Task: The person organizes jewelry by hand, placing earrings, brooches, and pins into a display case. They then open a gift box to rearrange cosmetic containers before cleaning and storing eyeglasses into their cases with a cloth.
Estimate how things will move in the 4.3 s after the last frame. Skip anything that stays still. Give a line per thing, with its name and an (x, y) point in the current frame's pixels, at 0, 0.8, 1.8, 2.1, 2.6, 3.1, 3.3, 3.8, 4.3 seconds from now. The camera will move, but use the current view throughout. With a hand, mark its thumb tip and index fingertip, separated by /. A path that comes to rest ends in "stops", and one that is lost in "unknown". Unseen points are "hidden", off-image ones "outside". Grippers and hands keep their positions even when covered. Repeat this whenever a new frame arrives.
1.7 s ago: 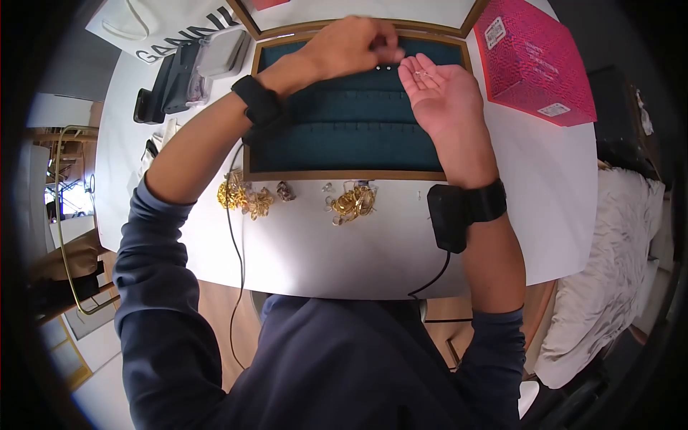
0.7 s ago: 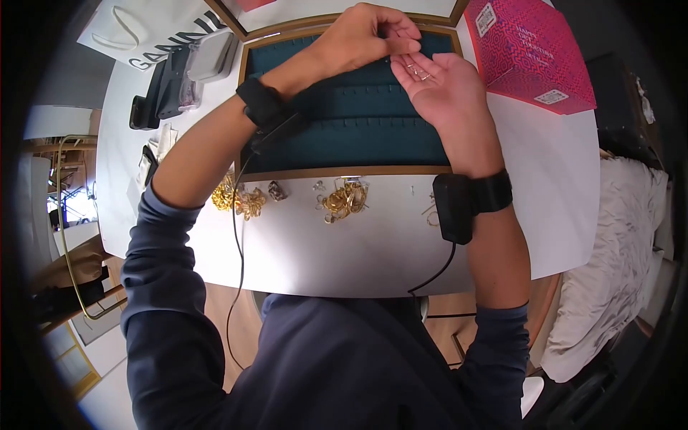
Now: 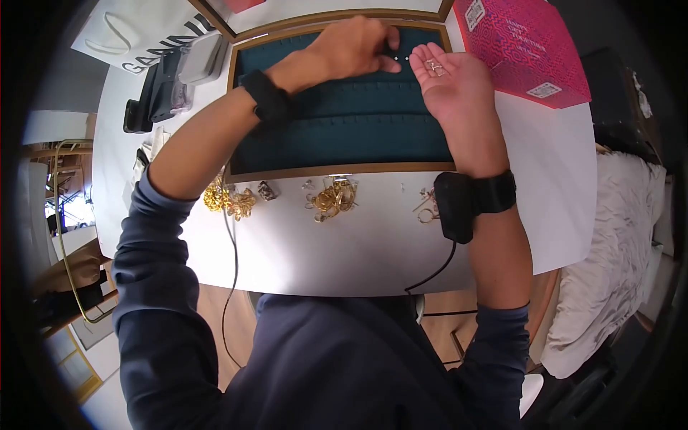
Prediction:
bunch of small clear earring backs: (435, 68) (445, 75) (458, 80) (466, 85) (465, 89) stops
left hand: (388, 47)/(385, 39) (386, 46)/(398, 43) (421, 58)/(421, 47) (414, 50)/(418, 46) (418, 56)/(419, 51) (407, 43)/(414, 38) (417, 53)/(417, 51) (409, 38)/(414, 40) (411, 45)/(414, 46)
right hand: (446, 51)/(429, 47) (457, 62)/(440, 55) (474, 69)/(455, 57) (480, 75)/(463, 64) (479, 78)/(461, 65) (479, 78)/(461, 65) (480, 80)/(462, 67) (474, 79)/(456, 68) (474, 81)/(457, 68)

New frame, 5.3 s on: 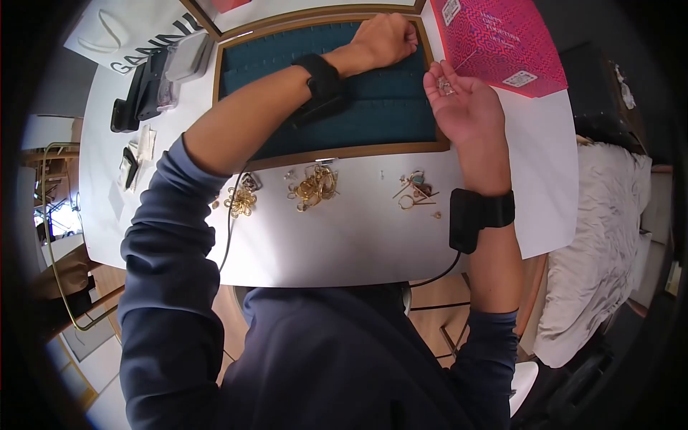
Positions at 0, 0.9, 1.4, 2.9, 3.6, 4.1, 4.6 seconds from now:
bunch of small clear earring backs: (445, 86) (302, 165) hidden hidden (208, 217) stops
gold star stud earring: hidden hidden hidden (408, 183) (408, 183) (408, 183) (407, 197)
gold hoop earring tangled with a turquoise stud: (407, 201) (407, 201) (407, 201) (407, 201) (444, 185) (475, 194) (475, 194)
left hand: (412, 47)/(411, 43) (261, 144)/(266, 125) (177, 249)/(175, 246) (232, 231)/(225, 226) (368, 153)/(374, 146) (371, 184)/(378, 175) (391, 188)/(400, 183)
right hand: (456, 76)/(444, 66) (298, 144)/(284, 153) (206, 229)/(206, 228) (431, 210)/(431, 184) (450, 191)/(450, 181) (485, 200)/(484, 186) (476, 225)/(478, 211)

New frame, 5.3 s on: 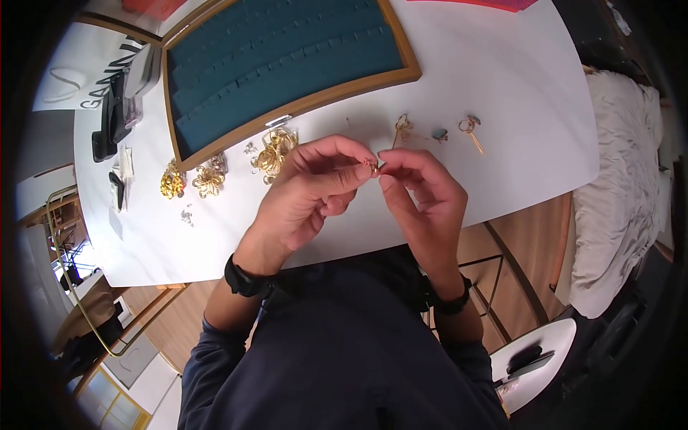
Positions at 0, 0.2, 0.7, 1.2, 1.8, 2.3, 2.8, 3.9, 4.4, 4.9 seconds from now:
gold star stud earring: (375, 170) (388, 181) (417, 187) hidden hidden hidden hidden hidden hidden hidden
gold star stud earring: hidden hidden (411, 124) (411, 124) (411, 124) (411, 124) hidden (427, 136) (419, 155) (408, 147)
gold hoop earring with dangling bars: (401, 127) (401, 127) (401, 127) (406, 129) (384, 105) stops
small gold stud earring: (372, 167) (378, 173) (383, 181) (393, 162) (393, 162) (393, 162) hidden hidden hidden hidden
left hand: (365, 169)/(368, 161) (372, 174)/(376, 169) (377, 188)/(381, 179) (402, 114)/(408, 111) (355, 96)/(363, 82) (316, 136)/(323, 122) (404, 130)/(412, 119) (417, 147)/(427, 137) (415, 161)/(415, 145) (399, 150)/(407, 140)
right hand: (383, 180)/(385, 155) (384, 184)/(388, 168) (418, 194)/(423, 188) (469, 182)/(477, 176) (476, 182)/(484, 174) (471, 182)/(478, 173) (469, 181)/(475, 171) (468, 171)/(470, 162) (428, 163)/(440, 141) (445, 159)/(456, 144)

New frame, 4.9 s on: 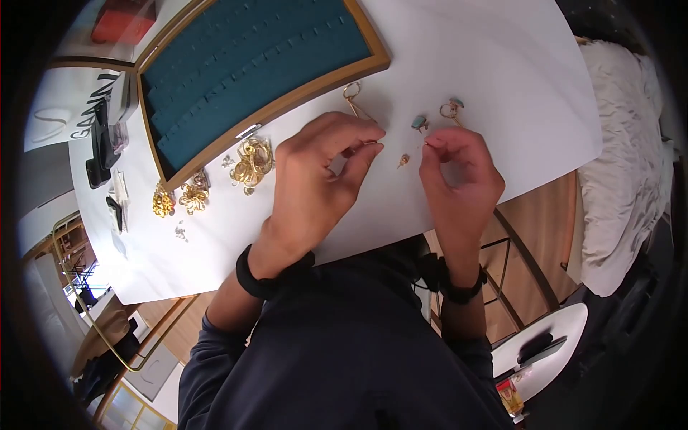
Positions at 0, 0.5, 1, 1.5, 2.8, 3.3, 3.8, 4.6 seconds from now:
gold star stud earring: (382, 143) (218, 181) (162, 125) (161, 134) (169, 137) stops
left hand: (372, 148)/(378, 136) (211, 191)/(204, 179) (158, 128)/(165, 119) (153, 137)/(164, 128) (165, 130)/(169, 122) (165, 136)/(167, 124) (169, 132)/(171, 117) (175, 123)/(176, 113)
right hand: (426, 150)/(436, 133) (429, 131)/(422, 120) (163, 115)/(168, 112) (176, 102)/(181, 100) (179, 107)/(179, 100) (163, 130)/(169, 124) (172, 119)/(179, 112) (158, 104)/(159, 99)

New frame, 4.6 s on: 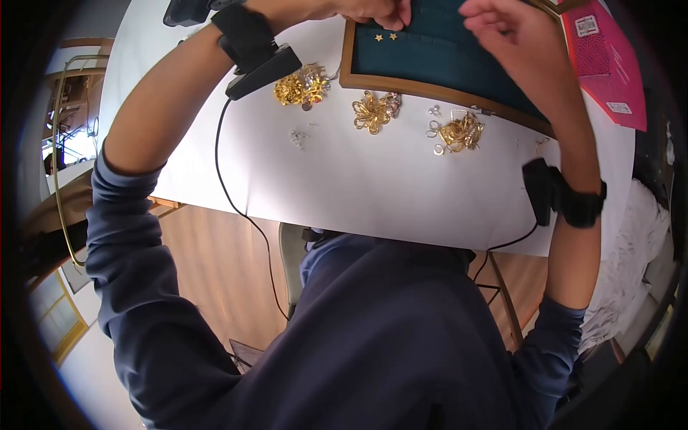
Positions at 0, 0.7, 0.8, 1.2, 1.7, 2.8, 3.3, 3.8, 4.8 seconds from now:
gold hoop earring with dangling bars: hidden (540, 147) (540, 147) (540, 147) (540, 147) (540, 147) (541, 157) (561, 135) (422, 25)
turquoise stone earring: hidden (557, 185) (557, 185) (557, 185) (557, 185) (588, 199) stops
left hand: (394, 32)/(399, 24) (386, 39)/(391, 29) (387, 32)/(390, 27) (375, 46)/(384, 31) (386, 32)/(382, 28) (506, 102)/(515, 92) (547, 139)/(548, 138) (580, 136)/(580, 129) (413, 14)/(420, 10)
right hand: (482, 31)/(473, 23) (601, 223)/(597, 218) (589, 229)/(587, 225) (573, 233)/(574, 228) (564, 213)/(572, 200) (585, 205)/(590, 195) (580, 208)/(587, 194) (584, 165)/(588, 137) (434, 30)/(431, 18)

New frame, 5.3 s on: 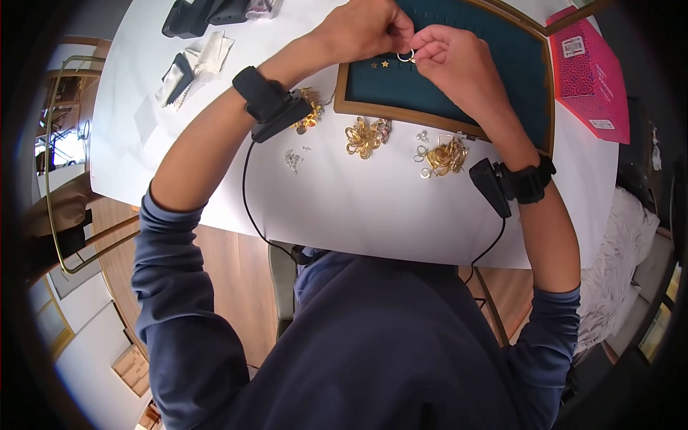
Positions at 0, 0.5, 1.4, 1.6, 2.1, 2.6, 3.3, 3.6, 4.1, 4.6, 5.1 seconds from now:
gold hoop earring with dangling bars: (407, 56) (411, 57) (415, 57) (416, 59) (419, 62) (418, 69) (417, 75) stops
left hand: (400, 44)/(404, 41) (401, 43)/(404, 41) (404, 40)/(407, 42) (405, 42)/(408, 43) (408, 45)/(412, 46) (403, 56)/(417, 55) (410, 79)/(416, 55) (411, 63)/(423, 55) (394, 38)/(421, 33) (389, 47)/(424, 38) (487, 89)/(502, 82)
right hand: (421, 61)/(414, 48) (428, 61)/(420, 49) (432, 66)/(426, 52) (430, 68)/(425, 54) (433, 70)/(427, 57) (432, 78)/(425, 64) (427, 95)/(432, 68) (450, 81)/(452, 59) (609, 220)/(615, 210) (566, 236)/(570, 229) (561, 227)/(568, 214)

